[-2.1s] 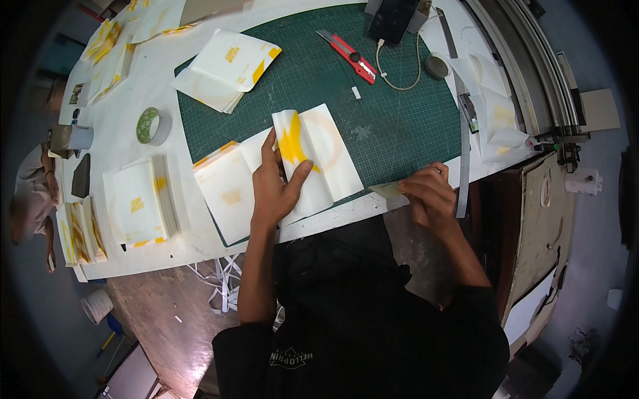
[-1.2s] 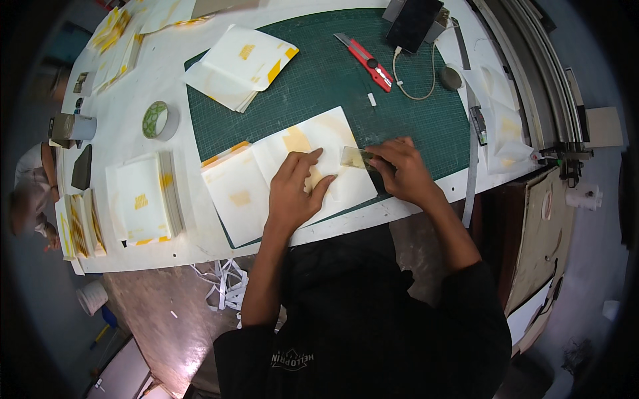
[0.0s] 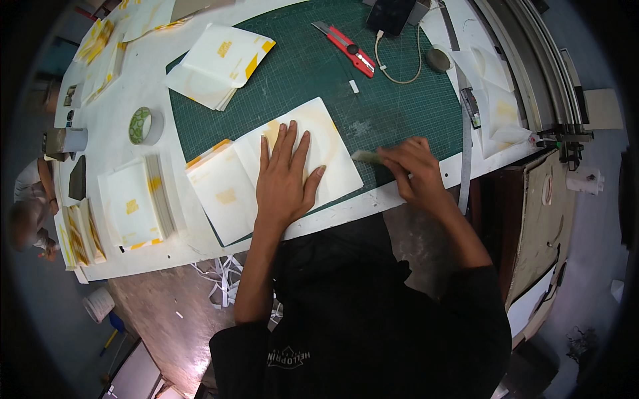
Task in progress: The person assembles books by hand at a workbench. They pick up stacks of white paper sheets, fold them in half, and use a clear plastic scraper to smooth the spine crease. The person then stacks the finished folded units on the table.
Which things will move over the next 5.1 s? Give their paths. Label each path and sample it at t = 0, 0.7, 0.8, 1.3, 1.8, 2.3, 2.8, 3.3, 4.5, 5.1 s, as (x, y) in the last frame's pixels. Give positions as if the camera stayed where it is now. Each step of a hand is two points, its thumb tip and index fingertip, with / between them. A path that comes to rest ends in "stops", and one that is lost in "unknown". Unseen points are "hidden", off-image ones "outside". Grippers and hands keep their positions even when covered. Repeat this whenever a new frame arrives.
clear plastic scraper: (375, 159) (396, 142) stops
left hand: (318, 167)/(307, 133) (317, 169)/(305, 136) (317, 170)/(304, 135) (319, 172)/(305, 136) (321, 173)/(308, 135) (321, 168)/(305, 135) (317, 164)/(298, 131) (313, 159)/(290, 129) (221, 212)/(208, 208) (222, 213)/(214, 207)
right hand: (390, 161)/(383, 153) (365, 183)/(368, 173) (355, 187)/(361, 176) (356, 184)/(361, 174) (349, 164)/(356, 153) (334, 130)/(354, 127) (313, 137)/(344, 140) (315, 133)/(341, 129) (350, 159)/(349, 148) (337, 170)/(336, 156)

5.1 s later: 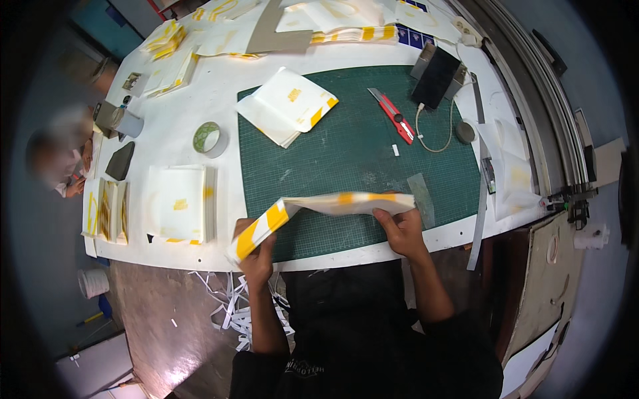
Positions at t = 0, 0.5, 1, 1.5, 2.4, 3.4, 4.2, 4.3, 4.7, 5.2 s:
stack of white and yellow paper sheets: (310, 203) (259, 239) (259, 251) (276, 230) (307, 98) (320, 116) stops
stack of white and yellow paper sheets: (286, 107) (286, 107) (284, 105) (339, 43) (326, 196) (321, 202) (342, 228) (346, 217) (342, 217) (348, 235)
left hand: (269, 232)/(262, 226) (225, 261)/(220, 253) (228, 276)/(222, 268) (237, 252)/(233, 244) (233, 229)/(268, 206) (248, 234)/(223, 210) (275, 239)/(278, 227) (280, 235)/(278, 231) (282, 240)/(269, 219) (295, 241)/(279, 225)
right hand: (373, 216)/(374, 205) (357, 171)/(353, 151) (317, 126)/(315, 122) (394, 11)/(390, 14) (451, 186)/(443, 173) (389, 206)/(391, 198) (412, 204)/(407, 198) (410, 203)/(409, 199) (405, 206)/(405, 193) (400, 226)/(402, 210)

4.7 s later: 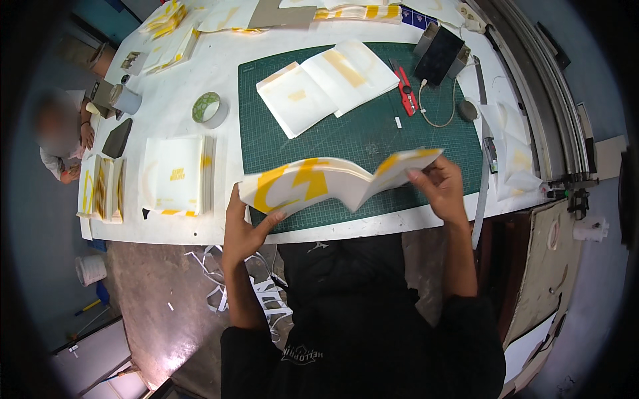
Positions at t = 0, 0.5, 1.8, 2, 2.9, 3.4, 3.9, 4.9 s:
stack of white and yellow paper sheets: (344, 183) (348, 202) (331, 210) (326, 203) (325, 205) (316, 198) (343, 180) (335, 186)
left hand: (280, 209)/(268, 187) (294, 209)/(278, 192) (338, 242)/(310, 206) (348, 220)/(352, 196) (344, 227)/(345, 212) (347, 230)/(342, 218) (273, 210)/(279, 196) (357, 231)/(357, 211)
right hand: (409, 175)/(408, 162) (403, 196)/(405, 179) (395, 196)/(392, 178) (394, 196)/(404, 159) (394, 200)/(393, 172) (386, 209)/(371, 194) (404, 197)/(403, 190) (399, 228)/(396, 209)

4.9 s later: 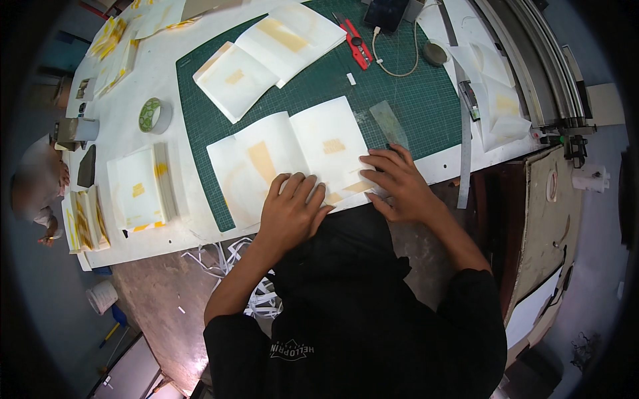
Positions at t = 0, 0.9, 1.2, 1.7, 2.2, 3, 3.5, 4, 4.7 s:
right hand: (373, 197)/(365, 177) (362, 198)/(376, 172) (364, 198)/(379, 172) (368, 200)/(379, 171) (355, 200)/(356, 181) (351, 196)/(355, 186) (353, 198)/(357, 187) (352, 194)/(348, 189) (345, 179)/(346, 177)

